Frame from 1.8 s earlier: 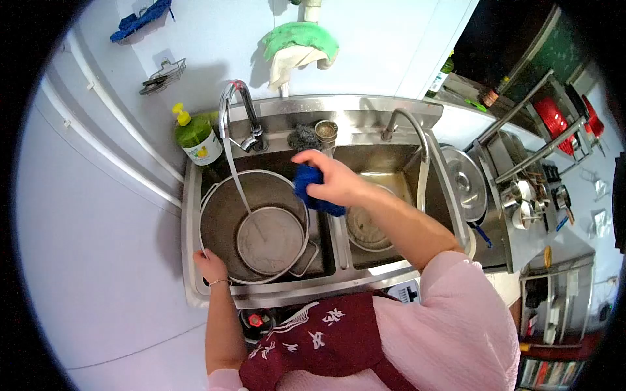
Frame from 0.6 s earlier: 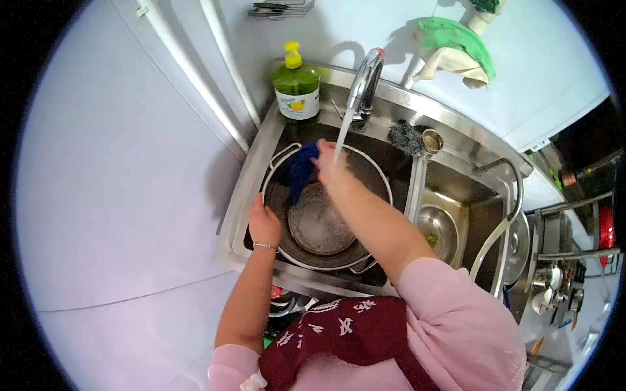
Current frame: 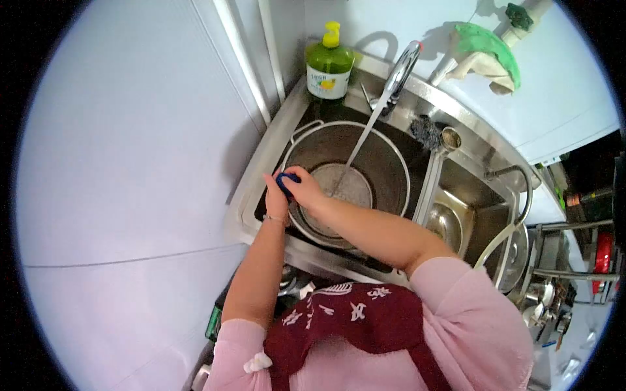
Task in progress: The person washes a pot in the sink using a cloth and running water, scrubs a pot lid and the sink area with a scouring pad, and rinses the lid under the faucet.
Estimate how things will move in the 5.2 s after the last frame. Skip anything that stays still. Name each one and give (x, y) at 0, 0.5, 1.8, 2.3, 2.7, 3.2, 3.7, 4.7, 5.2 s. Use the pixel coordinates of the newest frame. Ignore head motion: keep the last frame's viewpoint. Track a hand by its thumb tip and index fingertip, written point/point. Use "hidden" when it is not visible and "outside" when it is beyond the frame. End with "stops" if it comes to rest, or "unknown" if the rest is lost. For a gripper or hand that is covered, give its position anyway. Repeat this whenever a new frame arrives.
dark blue dishcloth: (286, 182) (351, 244) (360, 196) (329, 195) (326, 210) (358, 140) (343, 233) (334, 235) (384, 196)
left hand: (269, 171)/(283, 168) (286, 178)/(280, 162) (292, 179)/(286, 161) stops
right hand: (285, 177)/(287, 174) (362, 252)/(356, 244) (370, 217)/(364, 214) (335, 181)/(333, 173) (317, 227)/(318, 228) (356, 143)/(356, 151) (347, 237)/(353, 233) (339, 235)/(340, 232) (380, 188)/(378, 183)

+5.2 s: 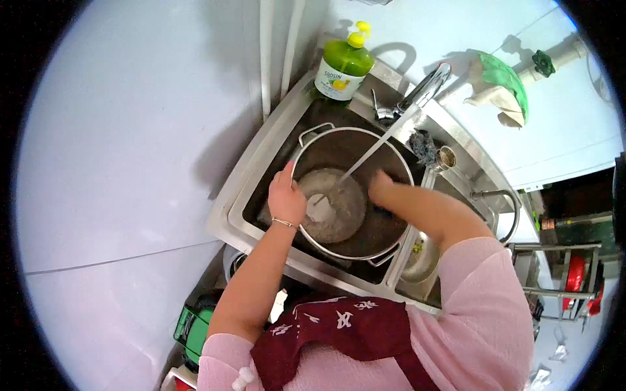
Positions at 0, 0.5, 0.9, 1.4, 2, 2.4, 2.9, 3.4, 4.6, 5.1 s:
dark blue dishcloth: (377, 207) (360, 214) (321, 204) (314, 218) (371, 210) (387, 199) (376, 205) (377, 192) (439, 193) (397, 172)
left hand: (292, 183)/(290, 162) (292, 183)/(289, 161) (293, 182)/(291, 161) (294, 181)/(292, 160) (358, 160)/(369, 177) (363, 175)/(383, 193) (381, 214)/(380, 208) (362, 201)/(368, 179) (432, 211)/(426, 211) (394, 196)/(386, 179)
right hand: (375, 198)/(372, 193) (361, 221)/(358, 215) (334, 201)/(328, 193) (328, 231)/(319, 214) (384, 204)/(376, 179) (399, 196)/(404, 178) (379, 209)/(370, 189) (371, 203)/(373, 170) (421, 179)/(410, 172) (406, 162)/(400, 157)

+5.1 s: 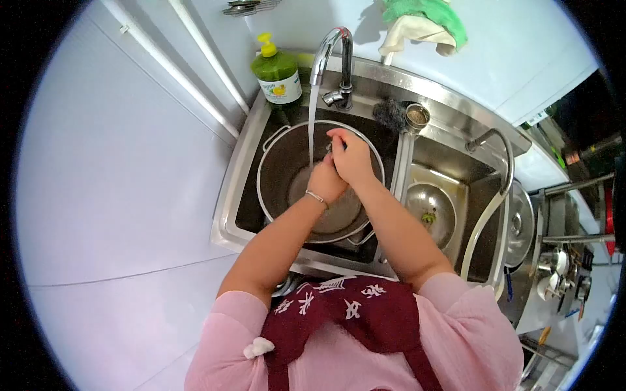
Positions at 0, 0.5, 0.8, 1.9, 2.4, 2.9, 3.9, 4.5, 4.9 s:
large stainless steel stockpot: (318, 182) (318, 182) (318, 182) (322, 179) (325, 170) (329, 176) (354, 170) (351, 169) (364, 167)
dark blue dishcloth: (331, 150) (288, 200) (218, 217) (226, 227) stops
left hand: (349, 172)/(338, 158) (289, 220)/(276, 202) (231, 230)/(204, 211) (265, 201)/(262, 199) (259, 194)/(258, 190) (261, 193)/(259, 190) (310, 151)/(292, 158) (442, 181)/(422, 174) (490, 200)/(474, 186)
right hand: (334, 138)/(330, 135) (345, 185)/(349, 174) (358, 194)/(358, 186) (380, 160)/(382, 156) (392, 152)/(394, 148) (396, 160)/(397, 157) (410, 185)/(412, 183) (416, 200)/(414, 201) (415, 201)/(411, 202)

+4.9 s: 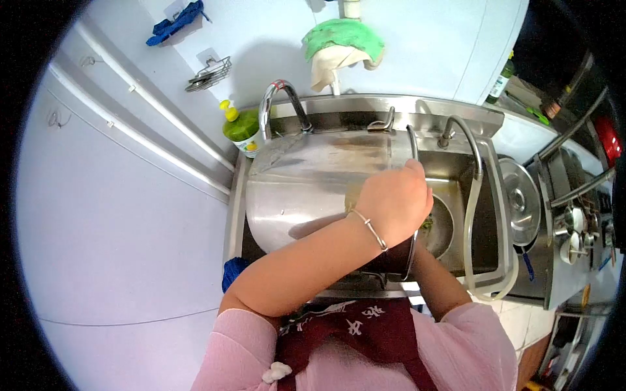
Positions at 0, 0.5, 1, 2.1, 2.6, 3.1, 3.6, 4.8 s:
large stainless steel stockpot: (328, 195) (348, 195) (363, 195) (344, 207) (307, 217) (296, 213) (293, 213) (286, 210)
left hand: (430, 191)/(408, 183) (461, 191)/(442, 182) (473, 179)/(455, 173) (303, 215)/(287, 215) (254, 232)/(248, 231) (254, 217)/(249, 212) (306, 195)/(312, 201) (350, 232)/(354, 230)
right hand: (395, 212)/(393, 214) (406, 218)/(404, 220) (405, 215)/(405, 217) (400, 202)/(401, 201) (365, 199)/(371, 195) (341, 197)/(347, 191) (335, 197)/(338, 188) (314, 194)/(310, 178)

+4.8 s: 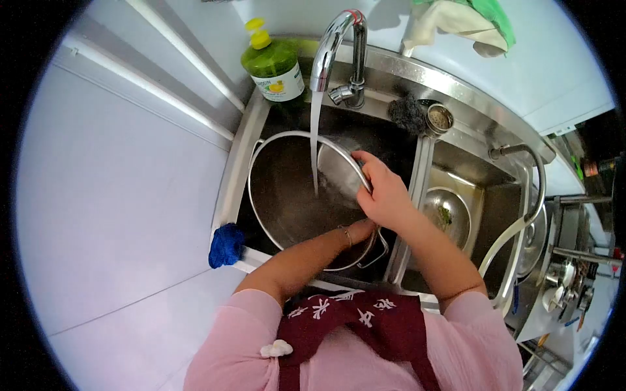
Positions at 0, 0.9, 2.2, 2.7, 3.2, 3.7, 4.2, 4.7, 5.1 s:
large stainless steel stockpot: (318, 198) (316, 187) (313, 193) (318, 188) (313, 191) (317, 190) (325, 190) (332, 196) (320, 186)
left hand: (373, 222)/(375, 217) (372, 216)/(371, 202) (362, 225)/(364, 215) (311, 178)/(314, 163) (370, 221)/(377, 210) (268, 224)/(258, 207) (263, 206)/(260, 206) (272, 200)/(267, 199) (268, 198)/(264, 199)
right hand: (362, 186)/(361, 161) (369, 196)/(372, 184) (371, 209)/(375, 197) (372, 209)/(377, 198) (373, 206)/(376, 195) (386, 196)/(389, 165) (394, 204)/(398, 187) (349, 200)/(357, 195) (326, 196)/(330, 188)

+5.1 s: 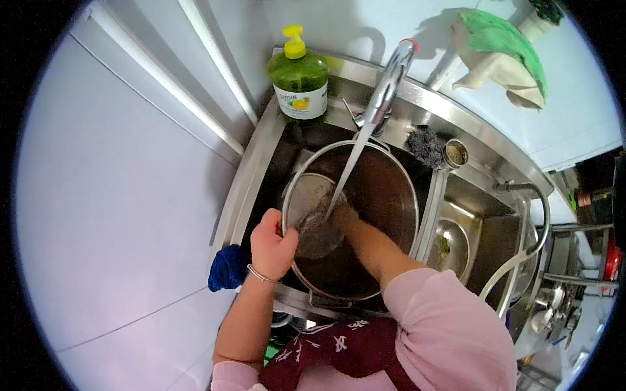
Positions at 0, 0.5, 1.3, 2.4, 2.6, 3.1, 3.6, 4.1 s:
large stainless steel stockpot: (348, 219) (353, 229) (351, 235) (352, 241) (349, 235) (346, 235) (347, 238) (342, 236)
left hand: (290, 228)/(286, 228) (300, 234)/(293, 231) (298, 240)/(290, 237) (292, 244)/(287, 240) (290, 239)/(285, 235) (283, 240)/(279, 236) (284, 242)/(279, 239) (282, 246)/(279, 240)
right hand: (331, 221)/(335, 213) (377, 226)/(366, 213) (344, 223)/(337, 217) (345, 281)/(341, 272) (357, 223)/(356, 217) (318, 197)/(324, 193) (348, 187)/(349, 183) (341, 102)/(350, 96)

